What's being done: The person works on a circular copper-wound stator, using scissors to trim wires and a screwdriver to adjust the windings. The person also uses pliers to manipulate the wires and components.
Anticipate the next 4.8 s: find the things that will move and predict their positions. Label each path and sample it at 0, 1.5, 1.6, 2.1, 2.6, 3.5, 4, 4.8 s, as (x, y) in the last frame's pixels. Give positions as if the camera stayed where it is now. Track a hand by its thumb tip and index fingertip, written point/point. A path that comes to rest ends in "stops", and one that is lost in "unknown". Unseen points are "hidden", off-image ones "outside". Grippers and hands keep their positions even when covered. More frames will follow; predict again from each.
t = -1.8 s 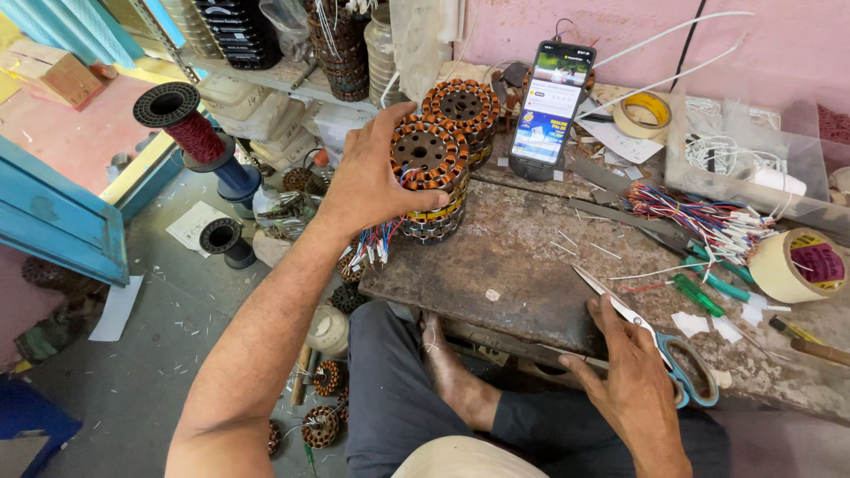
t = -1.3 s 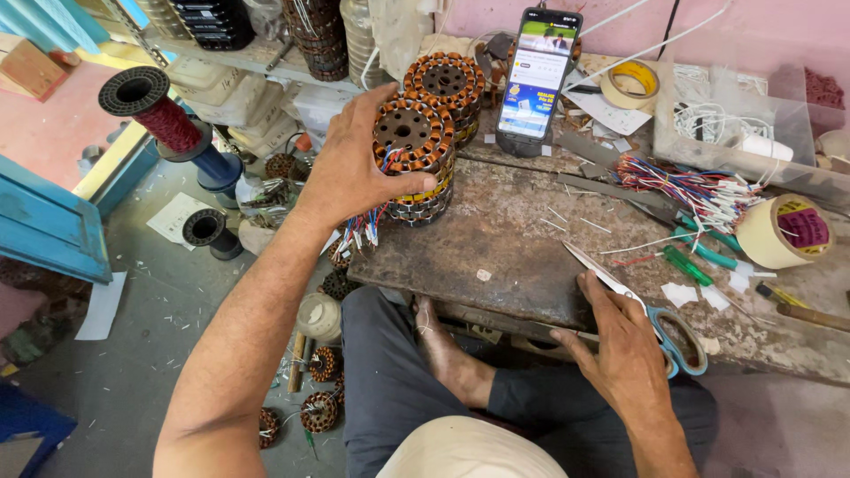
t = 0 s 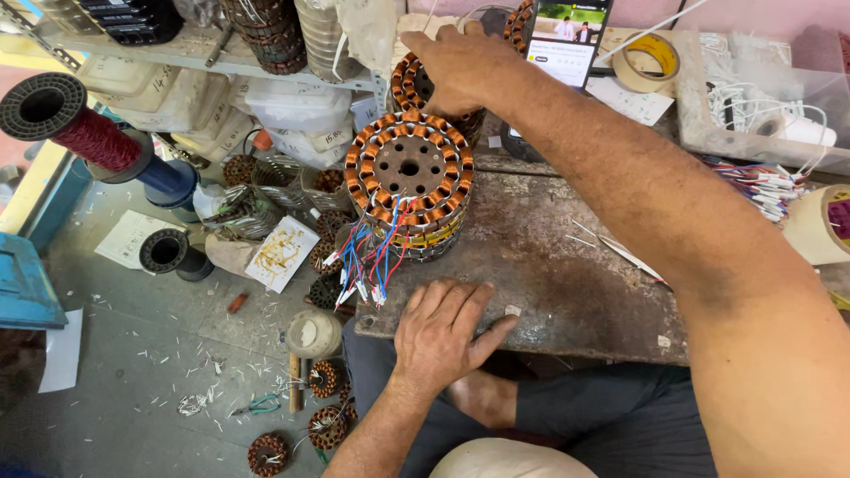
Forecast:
copper-wound stator without coloured leads: (428, 82) (577, 333) (572, 323) (583, 325) (587, 326) (618, 322) (619, 304) (568, 296)
left hand: (509, 318)/(487, 286) (545, 282)/(536, 270) (552, 275)/(542, 264) (542, 278)/(546, 259) (568, 344)/(567, 322) (666, 326)/(660, 312) (678, 314)/(675, 303) (582, 357)/(555, 253)
right hand: (428, 118)/(408, 32) (581, 406)/(629, 311) (590, 397)/(629, 320) (568, 364)/(588, 337) (597, 340)/(609, 336) (663, 349)/(672, 326) (625, 383)/(630, 355) (640, 241)/(645, 231)

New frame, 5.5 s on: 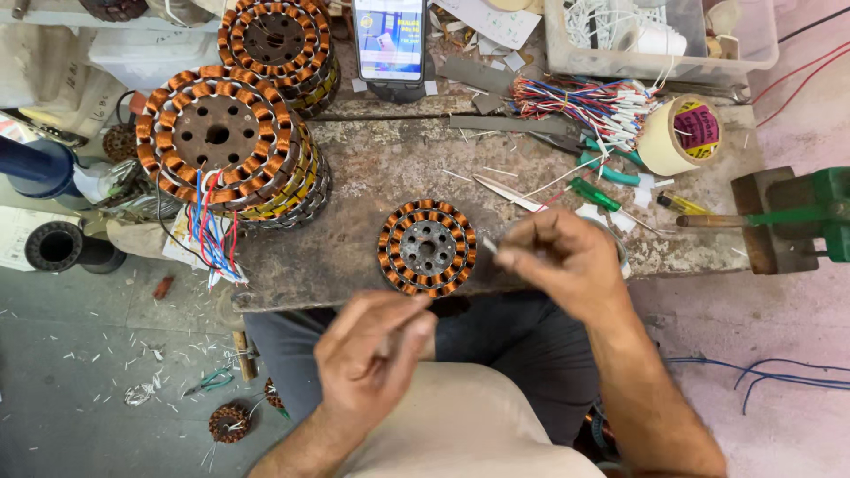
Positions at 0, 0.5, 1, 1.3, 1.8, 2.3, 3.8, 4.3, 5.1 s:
short white insulation sleeve: (489, 246) (522, 369) (499, 357) (465, 348) (415, 354) (412, 358) (360, 278) (357, 245) (357, 245)
left hand: (435, 319)/(425, 291) (527, 383)/(529, 368) (504, 372)/(504, 358) (467, 361)/(466, 349) (415, 364)/(411, 352) (409, 367)/(405, 355) (362, 288)/(356, 276) (363, 253)/(351, 229) (425, 309)/(402, 261)
right hand: (508, 257)/(517, 239) (546, 370)/(557, 343) (601, 287)/(602, 260) (498, 283)/(482, 261) (457, 268)/(397, 255) (451, 275)/(397, 250) (470, 267)/(481, 248) (500, 267)/(516, 238) (486, 283)/(499, 228)

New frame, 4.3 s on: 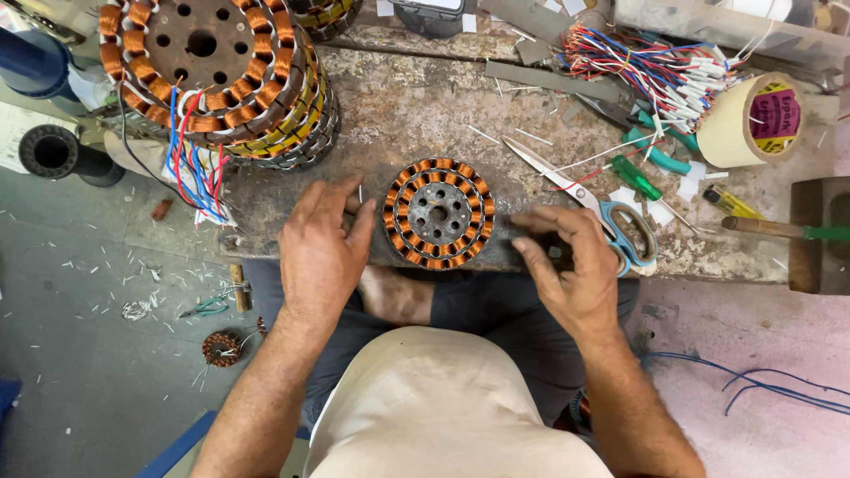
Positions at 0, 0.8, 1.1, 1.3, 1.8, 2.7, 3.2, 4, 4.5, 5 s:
copper-wound stator without coloured leads: (438, 214) (443, 215) (456, 237) (456, 228) (448, 193) (455, 195) stops
green-handled screwdriver: (651, 193) (651, 193) (651, 193) (651, 193) (651, 193) (651, 193) (659, 194) (603, 200) (585, 196) (554, 200)
left hand: (369, 206)/(357, 177) (429, 275)/(409, 220) (419, 281)/(398, 236) (412, 247)/(393, 212) (408, 187)/(393, 156) (410, 168)/(414, 149) stops
right hand: (518, 240)/(542, 209) (500, 256)/(525, 196) (510, 288)/(557, 230) (521, 278)/(567, 226) (503, 233)/(539, 169) (610, 215)/(622, 189) (659, 211)/(671, 174) (576, 212)/(645, 186) (552, 209)/(627, 187) (533, 210)/(595, 189)

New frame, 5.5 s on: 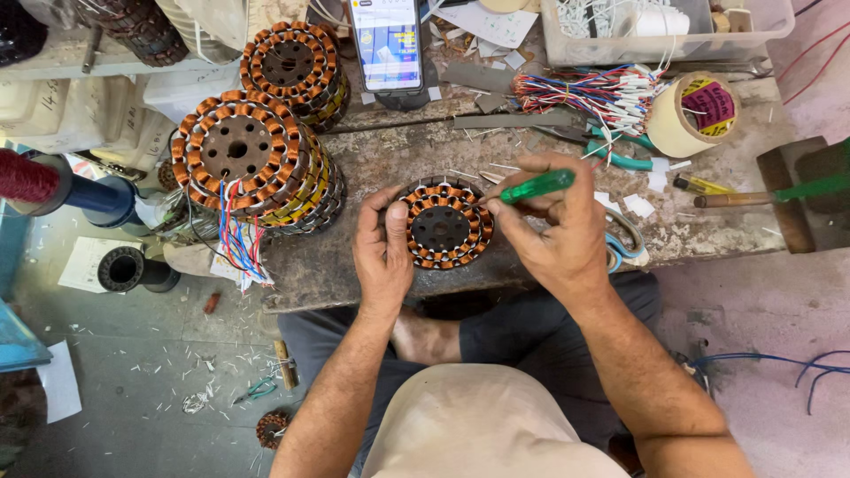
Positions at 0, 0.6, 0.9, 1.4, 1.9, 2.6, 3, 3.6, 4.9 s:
copper-wound stator without coloured leads: (444, 224) (444, 224) (443, 225) (444, 225) (442, 226) (441, 227) (441, 238) (422, 291) (425, 297)
green-handled screwdriver: (521, 193) (539, 190) (538, 193) (538, 194) (532, 205) (530, 211) (601, 214) (502, 339) (476, 319)
left hand: (399, 208)/(400, 190) (401, 207)/(400, 191) (400, 208)/(400, 192) (400, 208)/(400, 192) (399, 209)/(399, 193) (399, 210)/(399, 194) (395, 227)/(396, 208) (423, 351)/(386, 258) (453, 359)/(391, 258)
right hand: (497, 205)/(531, 163) (516, 200)/(553, 172) (517, 201)/(555, 173) (517, 202)/(553, 176) (510, 216)/(545, 190) (509, 220)/(544, 194) (577, 219)/(604, 198) (474, 324)/(476, 315) (451, 337)/(443, 298)

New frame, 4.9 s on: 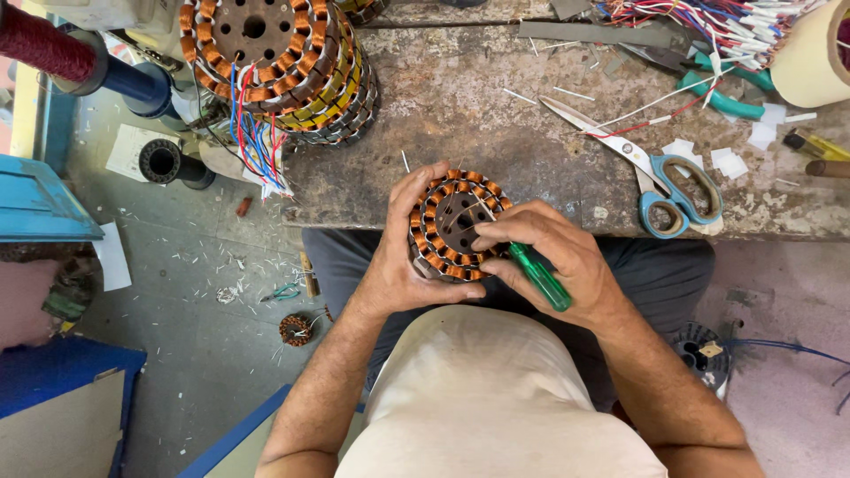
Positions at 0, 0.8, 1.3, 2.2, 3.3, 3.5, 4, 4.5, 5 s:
green-handled screwdriver: (522, 254) (513, 256) (533, 266) (594, 243) (565, 258) (563, 265) (565, 273) (557, 296) (532, 326)
left hand: (482, 297)/(426, 175) (483, 297)/(430, 176) (483, 297)/(431, 180) (484, 297)/(433, 177) (480, 287)/(423, 161) stops
right hand: (484, 273)/(482, 228) (477, 261)/(489, 224) (494, 269)/(513, 231) (566, 251)/(578, 230) (523, 262)/(553, 243) (517, 264)/(548, 249) (516, 265)/(552, 254) (504, 272)/(543, 268) (497, 278)/(523, 302)

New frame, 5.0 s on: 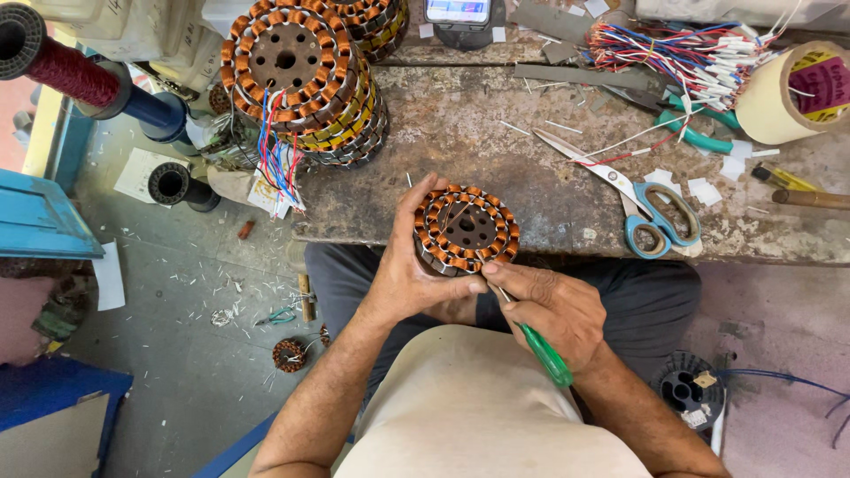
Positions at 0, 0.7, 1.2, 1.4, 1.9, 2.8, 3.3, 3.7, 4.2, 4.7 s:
copper-wound stator without coloured leads: (466, 230) (465, 229) (465, 229) (466, 229) (466, 229) (466, 228) (466, 227) (468, 220) (469, 214) (471, 201)
green-handled screwdriver: (529, 332) (530, 333) (549, 313) (540, 318) (558, 304) (560, 299) (549, 318) (555, 299) (575, 262) (579, 255)
left hand: (481, 294)/(428, 177) (480, 291)/(430, 176) (483, 292)/(430, 177) (482, 292)/(431, 178) (483, 294)/(430, 177) (484, 295)/(431, 178) (483, 293)/(431, 178) (484, 278)/(430, 169) (485, 264)/(433, 169) (475, 214)/(434, 157)
right hand: (496, 288)/(520, 309) (488, 287)/(519, 309) (498, 285)/(536, 285) (492, 286)/(525, 293) (511, 282)/(543, 277) (512, 283)/(541, 278) (497, 289)/(530, 293) (509, 270)/(546, 274) (530, 253)/(568, 246) (538, 237)/(575, 233)

